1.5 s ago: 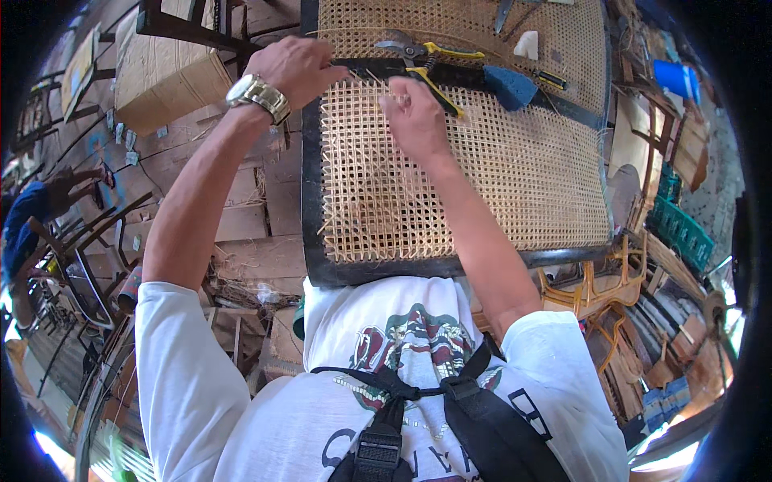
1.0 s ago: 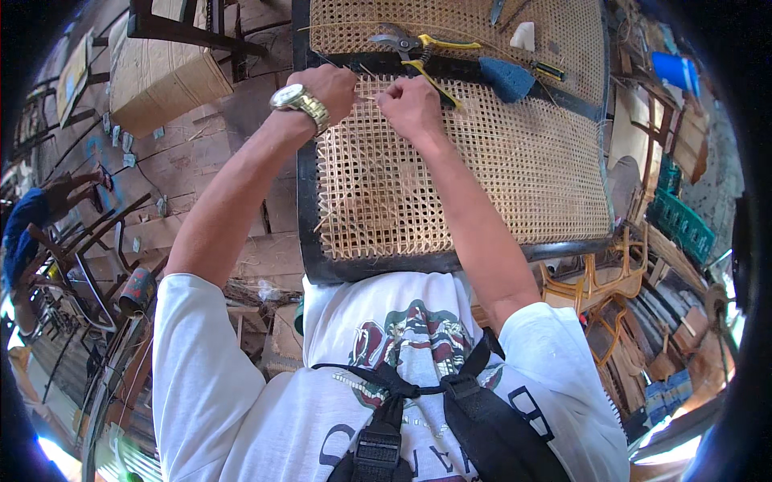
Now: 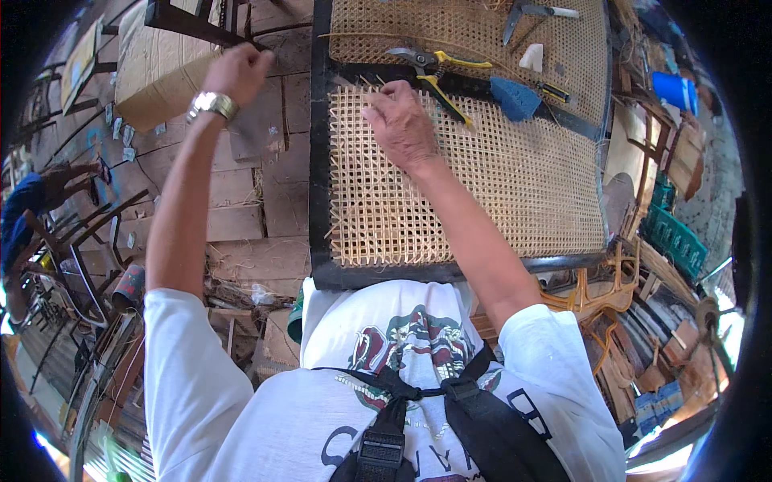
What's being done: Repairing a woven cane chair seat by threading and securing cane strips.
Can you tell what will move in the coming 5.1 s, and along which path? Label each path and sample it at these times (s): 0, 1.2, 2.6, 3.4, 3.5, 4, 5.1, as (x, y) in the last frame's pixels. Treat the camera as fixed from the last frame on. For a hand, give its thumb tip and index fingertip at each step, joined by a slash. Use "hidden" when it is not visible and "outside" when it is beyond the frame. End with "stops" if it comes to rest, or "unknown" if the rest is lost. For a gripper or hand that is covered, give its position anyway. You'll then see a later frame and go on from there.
short cane strand: hidden (384, 105) (353, 92) (363, 95) (364, 95) (370, 97) (361, 91)
left hand: (272, 54)/(257, 60) (362, 106)/(357, 107) (339, 99)/(329, 97) (356, 87)/(350, 89) (361, 88)/(353, 90) (362, 92)/(343, 94) (343, 98)/(336, 99)
right hand: (371, 112)/(377, 103) (396, 110)/(403, 111) (373, 90)/(378, 88) (390, 100)/(398, 101) (391, 99)/(397, 101) (378, 105)/(379, 101) (376, 89)/(386, 93)

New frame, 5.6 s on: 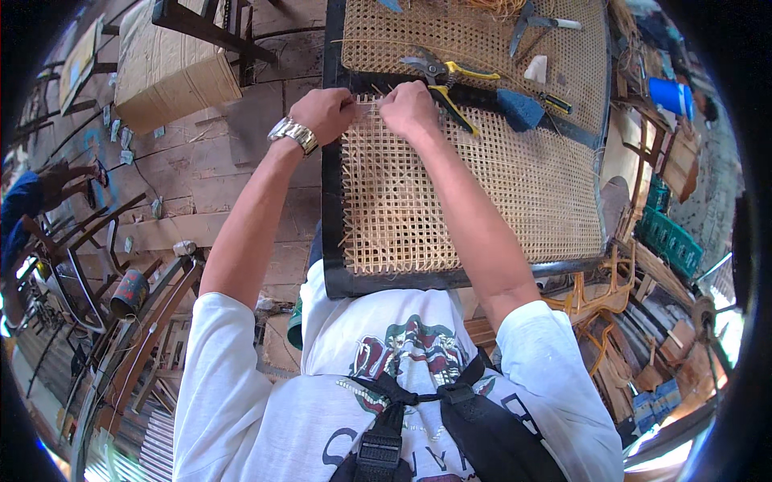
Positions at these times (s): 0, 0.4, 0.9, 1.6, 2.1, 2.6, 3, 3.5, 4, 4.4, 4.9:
yellow-handled pruning shears: (443, 75) (443, 75) (443, 75) (443, 75) (445, 79) (394, 141) (385, 139) (374, 120) (472, 141) (514, 190) outside
small metal knife: hidden (344, 95) (359, 93) (353, 75) (320, 106) (288, 88) (349, 84) (344, 73) (240, 79) (358, 182) (313, 261)
short cane strand: (368, 104) (368, 103) (369, 103) hidden hidden hidden hidden (356, 91) (192, 150) hidden hidden
left hand: (355, 108)/(341, 109) (346, 93)/(333, 97) (362, 93)/(346, 97) (361, 82)/(342, 75) (323, 108)/(311, 111) (296, 93)/(289, 89) (346, 90)/(348, 77) (356, 79)/(347, 79) (255, 76)/(254, 80) (342, 180)/(356, 151) (314, 253)/(311, 244)
right hand: (381, 101)/(388, 104) (383, 98)/(388, 100) (380, 101)/(383, 104) (446, 112)/(484, 80) (445, 109)/(451, 60) (404, 135)/(393, 145) (390, 136)/(379, 144) (374, 120)/(368, 129) (472, 165)/(471, 147) (505, 211)/(524, 185) (458, 18)/outside

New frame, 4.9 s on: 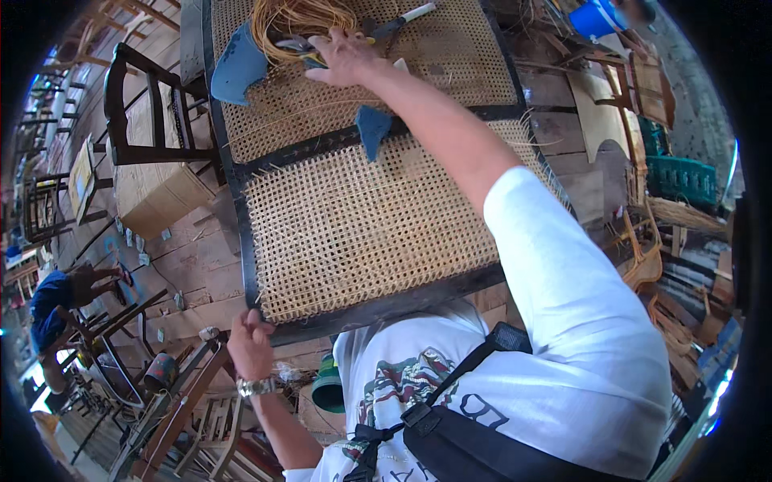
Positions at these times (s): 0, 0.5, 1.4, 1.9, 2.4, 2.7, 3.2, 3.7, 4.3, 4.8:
yellow-handled pruning shears: (309, 53) (350, 63) stops
small metal knife: (256, 321) (329, 283) (320, 286) (273, 280) (290, 297) (316, 309) (313, 318) (323, 311) (313, 333) (365, 365)
long cane strip: (356, 101) (354, 153) (352, 263) (363, 272) (437, 289) (464, 276) (370, 311) (366, 302) (348, 300) (393, 311)
white wax lump: (401, 65) (401, 65) (401, 65) (401, 65) (401, 65) (401, 65) (401, 65) (407, 70) (434, 247) (397, 328)
left hand: (253, 314)/(253, 307) (339, 269)/(334, 275) (331, 258)/(340, 256) (279, 253)/(283, 249) (294, 267)/(296, 266) (320, 279)/(321, 279) (332, 300)/(334, 304) (340, 302)/(342, 301) (327, 322)/(322, 321) (387, 350)/(383, 340)
right hand: (313, 77)/(312, 44) (379, 97)/(376, 79) (366, 275)/(366, 270) (434, 321)/(435, 323) (540, 328)/(542, 331) (579, 304)/(580, 303) (420, 130)/(435, 111) (405, 82)/(408, 62) (450, 233)/(412, 221) (398, 315)/(383, 297)

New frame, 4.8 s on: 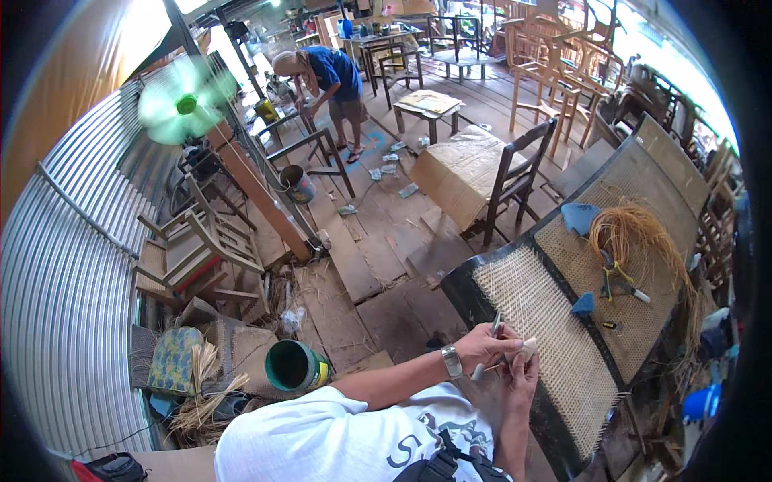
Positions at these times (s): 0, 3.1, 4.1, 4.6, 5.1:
small metal knife: (490, 340) (472, 330) (594, 422) (513, 372) (489, 358)
long cane strip: (501, 363) (488, 369) (513, 412) (521, 428) (511, 397)
white wax lump: (528, 348) (601, 338) stops
left hand: (520, 343)/(516, 343) (485, 355)/(481, 353) (608, 442)/(590, 476) (531, 400)/(533, 394) (510, 360)/(505, 366)
right hand: (522, 354)/(521, 344) (496, 384)/(490, 377) outside (517, 442)/(511, 442) (515, 428)/(510, 430)

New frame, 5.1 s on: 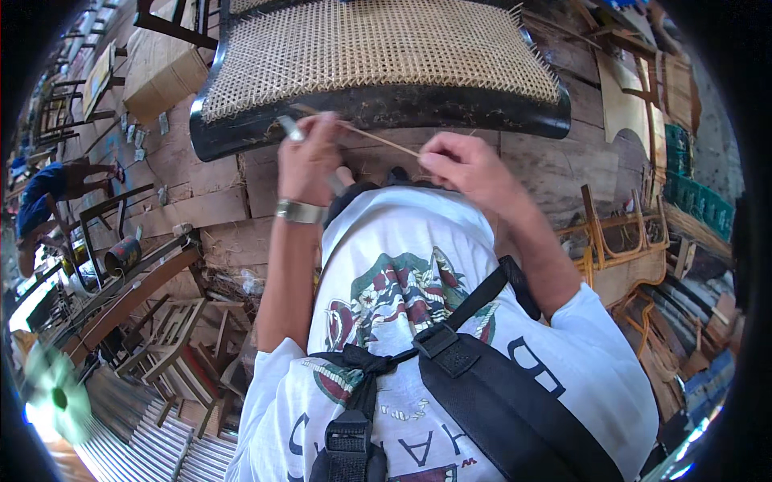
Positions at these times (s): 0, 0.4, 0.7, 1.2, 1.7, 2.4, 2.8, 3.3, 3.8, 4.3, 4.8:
small metal knife: (305, 147) (253, 203) (251, 217) (215, 228) (199, 246) (165, 254) (212, 217) (368, 129) (312, 147) (298, 165) (219, 205)
long cane strip: (380, 140) (375, 157) (367, 162) (344, 167) (329, 173) (366, 177) (415, 156) (396, 103) (390, 139) (385, 150) (361, 156)
left hand: (325, 118)/(332, 126) (253, 167)/(259, 167) (244, 183)/(250, 180) (217, 192)/(220, 190) (202, 207)/(204, 203) (173, 239)/(173, 242) (360, 155)/(358, 138) (405, 119)/(411, 123) (332, 112)/(335, 116) (317, 132)/(318, 137) (220, 168)/(223, 169)
right hand: (430, 159)/(430, 164) (494, 163)/(491, 167) (485, 161)/(479, 164) (496, 159)/(496, 164) (494, 157)/(494, 161) (532, 151)/(533, 157) (480, 144)/(487, 148) (417, 137)/(411, 120) (435, 161)/(436, 168) (445, 165)/(443, 174) (493, 162)/(495, 171)

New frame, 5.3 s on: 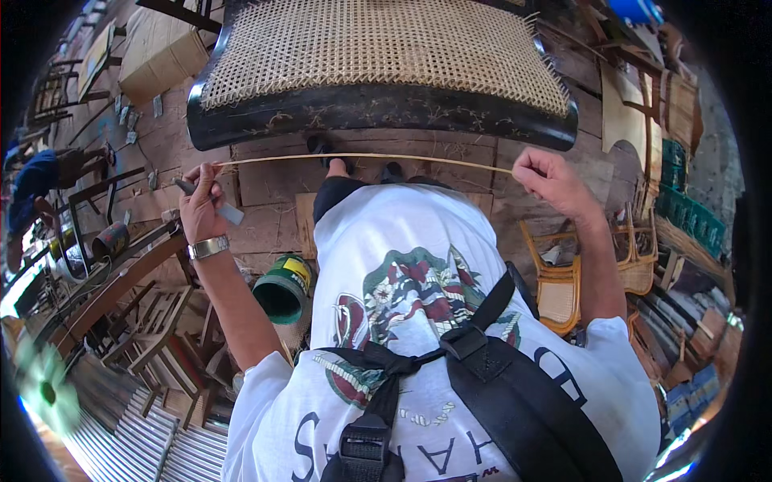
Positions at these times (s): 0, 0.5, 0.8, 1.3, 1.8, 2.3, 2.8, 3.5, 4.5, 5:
small metal knife: (205, 199) (382, 120) (380, 99) (376, 73) (364, 72) (351, 71) hidden hidden hidden hidden
long cane strip: (364, 155) (428, 150) (520, 271) (514, 165) hidden hidden hidden hidden hidden hidden
left hand: (202, 166)/(207, 167) (411, 124)/(409, 131) (330, 83)/(348, 103) (381, 76)/(378, 69) (437, 141)/(430, 137) (350, 68)/(345, 72) (363, 70)/(345, 70) (358, 80)/(351, 85) (370, 86)/(357, 85) (369, 82)/(358, 81)
right hand: (517, 172)/(519, 178) (437, 168)/(434, 152) (534, 289)/(537, 293) (520, 173)/(519, 169) (545, 127)/(540, 126) (411, 82)/(417, 87) (406, 84)/(413, 88) (405, 84)/(411, 88) stops

